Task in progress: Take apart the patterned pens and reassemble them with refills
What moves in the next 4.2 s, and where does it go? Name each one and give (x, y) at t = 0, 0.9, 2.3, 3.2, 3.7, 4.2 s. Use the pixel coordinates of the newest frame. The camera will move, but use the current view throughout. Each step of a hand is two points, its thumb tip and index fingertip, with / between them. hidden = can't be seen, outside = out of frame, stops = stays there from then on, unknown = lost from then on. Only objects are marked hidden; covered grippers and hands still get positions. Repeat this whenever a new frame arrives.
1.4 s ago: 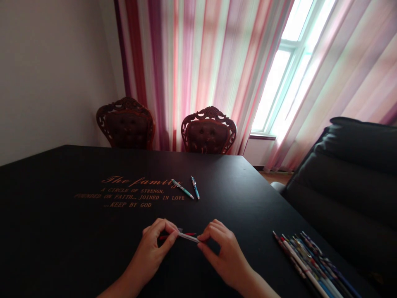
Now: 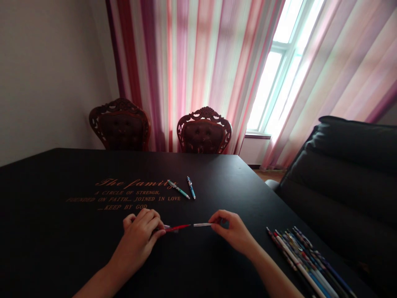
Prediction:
red and white pen: (165, 227) (163, 227) (174, 233) (176, 229) (183, 230) (187, 230)
white pen grip section: (203, 224) (194, 231) (197, 231) (194, 228) stops
left hand: (162, 230)/(164, 231) (171, 238)/(172, 222) (172, 236)/(172, 234) (172, 227)/(171, 221) (164, 219)/(172, 224) (164, 215)/(174, 223)
right hand: (213, 225)/(210, 225) (203, 233)/(200, 232) (205, 222)/(207, 241) (202, 227)/(205, 237) (202, 230)/(205, 233) (201, 231)/(201, 228)

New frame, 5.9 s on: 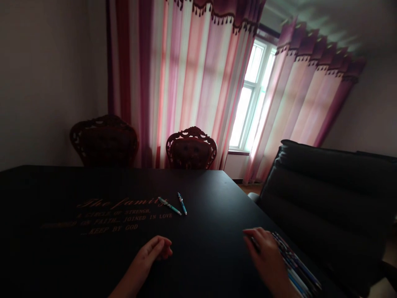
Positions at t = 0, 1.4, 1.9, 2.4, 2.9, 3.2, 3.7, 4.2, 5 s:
blue patterned pen: (182, 203) (180, 250) (180, 251) (177, 250) (175, 253) (165, 241) (161, 243) (165, 237) (165, 237)
blue pen grip section: hidden hidden hidden (190, 246) (190, 250) (208, 231) (203, 236) (205, 240) (199, 244)
dark pen refill: hidden hidden hidden hidden hidden (190, 235) (185, 246) (177, 253) (176, 254)
right hand: (249, 241)/(245, 237) (191, 233)/(197, 257) (194, 246)/(193, 244) (195, 245)/(192, 240) (193, 250)/(190, 245) (203, 235)/(202, 234) (200, 240)/(196, 238) (203, 241)/(200, 241) (201, 248)/(197, 244)

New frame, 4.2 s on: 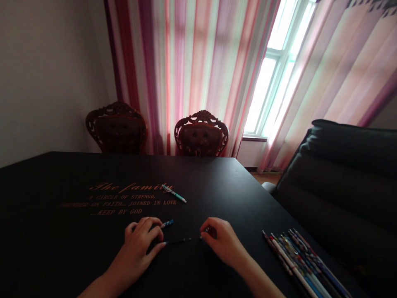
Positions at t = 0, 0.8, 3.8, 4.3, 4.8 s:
blue pen grip section: (207, 231) (200, 235) hidden hidden (177, 248)

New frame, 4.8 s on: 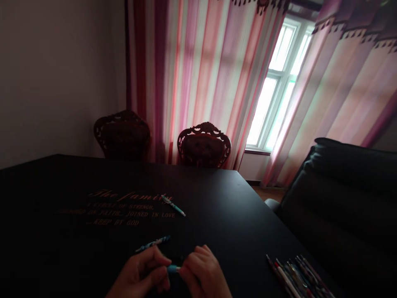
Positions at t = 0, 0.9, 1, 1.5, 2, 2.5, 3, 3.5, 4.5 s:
blue pen grip section: (174, 269) (166, 254) (167, 255) (170, 261) (172, 273) (169, 276) (198, 241) (196, 244) (198, 238)
dark pen refill: hidden (173, 260) (173, 260) (173, 260) (173, 260) (173, 260) (170, 259) (171, 249) (181, 239)
left hand: (169, 270)/(169, 270) (164, 252)/(162, 252) (165, 254)/(163, 255) (169, 261)/(165, 262) (173, 274)/(167, 273) (175, 279)/(168, 279) (154, 257)/(158, 259) (153, 250)/(155, 250) (149, 246)/(152, 242)
right hand: (179, 267)/(186, 283) (193, 252)/(192, 253) (192, 255)/(190, 257) (189, 260)/(192, 261) (178, 276)/(183, 276) (173, 279)/(179, 279) (204, 242)/(202, 239) (202, 245)/(201, 242) (205, 241)/(203, 238)

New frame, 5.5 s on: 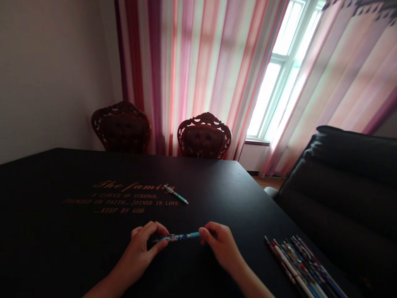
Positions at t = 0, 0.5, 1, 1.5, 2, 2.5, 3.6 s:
blue patterned pen: (176, 238) (177, 238) (176, 236) (175, 234) (181, 233) (177, 239) (341, 280)
left hand: (168, 240)/(168, 238) (168, 237)/(167, 235) (168, 236)/(167, 234) (165, 232)/(166, 226) (158, 226)/(165, 226) (156, 218)/(167, 223) (167, 230)/(172, 229)
right hand: (199, 228)/(201, 242) (200, 228)/(201, 243) (198, 232)/(199, 241) (199, 228)/(198, 242) (198, 232)/(199, 239) (195, 238)/(193, 236) (354, 289)/(345, 285)

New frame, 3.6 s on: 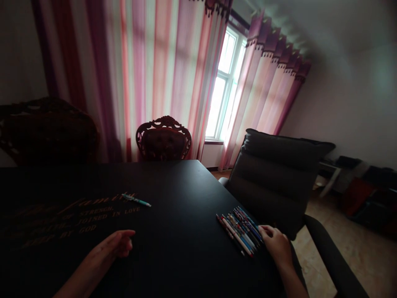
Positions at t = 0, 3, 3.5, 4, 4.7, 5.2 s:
teal patterned pen: (138, 200) (134, 250) (136, 251) (137, 248) (135, 249) (118, 242)
teal pen grip section: hidden (142, 248) (141, 249) (143, 246) (144, 247) (164, 220)
right hand: (263, 229)/(260, 229) (148, 239)/(156, 247) (148, 244)/(154, 245) (148, 247)/(150, 244) (151, 246)/(150, 246) (170, 217)/(170, 220)

